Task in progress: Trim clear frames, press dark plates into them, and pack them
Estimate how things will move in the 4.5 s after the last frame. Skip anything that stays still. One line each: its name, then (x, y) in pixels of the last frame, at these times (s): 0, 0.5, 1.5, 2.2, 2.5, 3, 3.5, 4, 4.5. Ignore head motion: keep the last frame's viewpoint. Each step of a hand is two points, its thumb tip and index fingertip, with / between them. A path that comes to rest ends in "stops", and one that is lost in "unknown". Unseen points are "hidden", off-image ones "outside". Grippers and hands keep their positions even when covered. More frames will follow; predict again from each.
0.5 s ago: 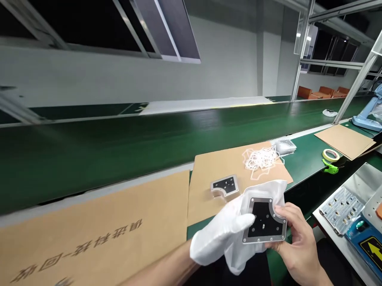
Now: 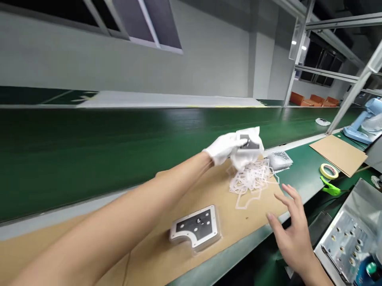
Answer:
perforated metal cover plate: (347, 241) (347, 241) (347, 241) (347, 241) (348, 252) (338, 246) (346, 229) outside outside
clear frame with dark plate: (249, 143) (235, 136) (245, 139) stops
white foam pouch: (247, 153) (232, 144) (245, 146) stops
clear frame with dark plate: (196, 226) (196, 226) outside outside outside outside outside outside hidden
left hand: (247, 136)/(247, 138) (228, 134)/(218, 133) outside outside/(361, 273) (349, 268)/(347, 248) (339, 270)/(341, 234) (358, 253)/(347, 231) outside outside
right hand: (272, 214)/(275, 196) (236, 259)/(240, 232) outside outside outside outside outside outside outside

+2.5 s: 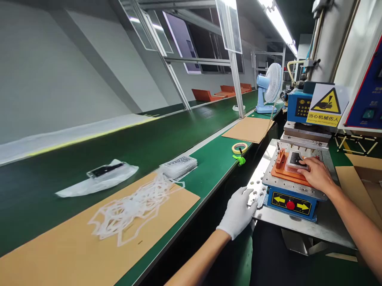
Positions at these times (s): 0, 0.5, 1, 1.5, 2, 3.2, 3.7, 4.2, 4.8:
perforated metal cover plate: (257, 192) (257, 193) (252, 179) (288, 162) (300, 166) (312, 159) (297, 158) (292, 156) (294, 156)
left hand: (254, 202)/(254, 191) (257, 207)/(256, 184) (258, 188)/(252, 180) (278, 167)/(281, 160) (291, 169)/(293, 164) unknown
right hand: (301, 168)/(299, 162) (307, 173)/(302, 163) (317, 179)/(321, 168) (311, 177)/(316, 170) (310, 178)/(314, 170) (303, 175)/(306, 159) (283, 165)/(285, 160) (280, 162)/(285, 158) (280, 161)/(285, 158)

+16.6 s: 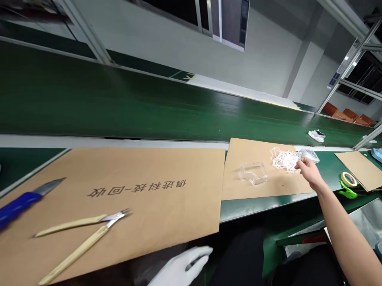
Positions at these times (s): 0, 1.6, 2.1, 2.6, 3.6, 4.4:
thin white adhesive outline strip: hidden (301, 209) (305, 225) (281, 213) (257, 171) (257, 172)
left hand: (209, 252)/(218, 248) (306, 205)/(300, 205) (309, 217)/(311, 217) (282, 215)/(281, 214) (249, 167)/(249, 169) (248, 170)/(248, 172)
right hand: (297, 162)/(297, 166) (310, 209)/(295, 196) (307, 221)/(298, 190) (282, 214)/(279, 218) (264, 165)/(264, 161) (262, 167)/(262, 162)

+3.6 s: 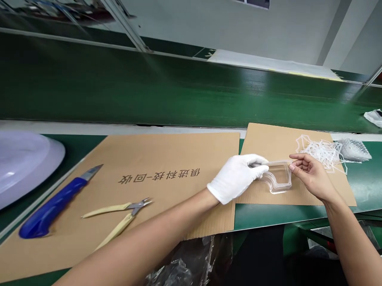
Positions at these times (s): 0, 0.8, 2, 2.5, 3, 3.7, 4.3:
left hand: (268, 167)/(269, 168) (267, 171)/(268, 171) (267, 164)/(269, 160) (266, 163)/(266, 159) (262, 166)/(266, 156) (263, 175)/(268, 177) (263, 162)/(265, 165)
right hand: (290, 166)/(290, 157) (287, 166)/(287, 158) (287, 170)/(287, 166) (282, 168)/(285, 162) (280, 163)/(280, 160) (278, 160)/(279, 162) (274, 160)/(280, 165)

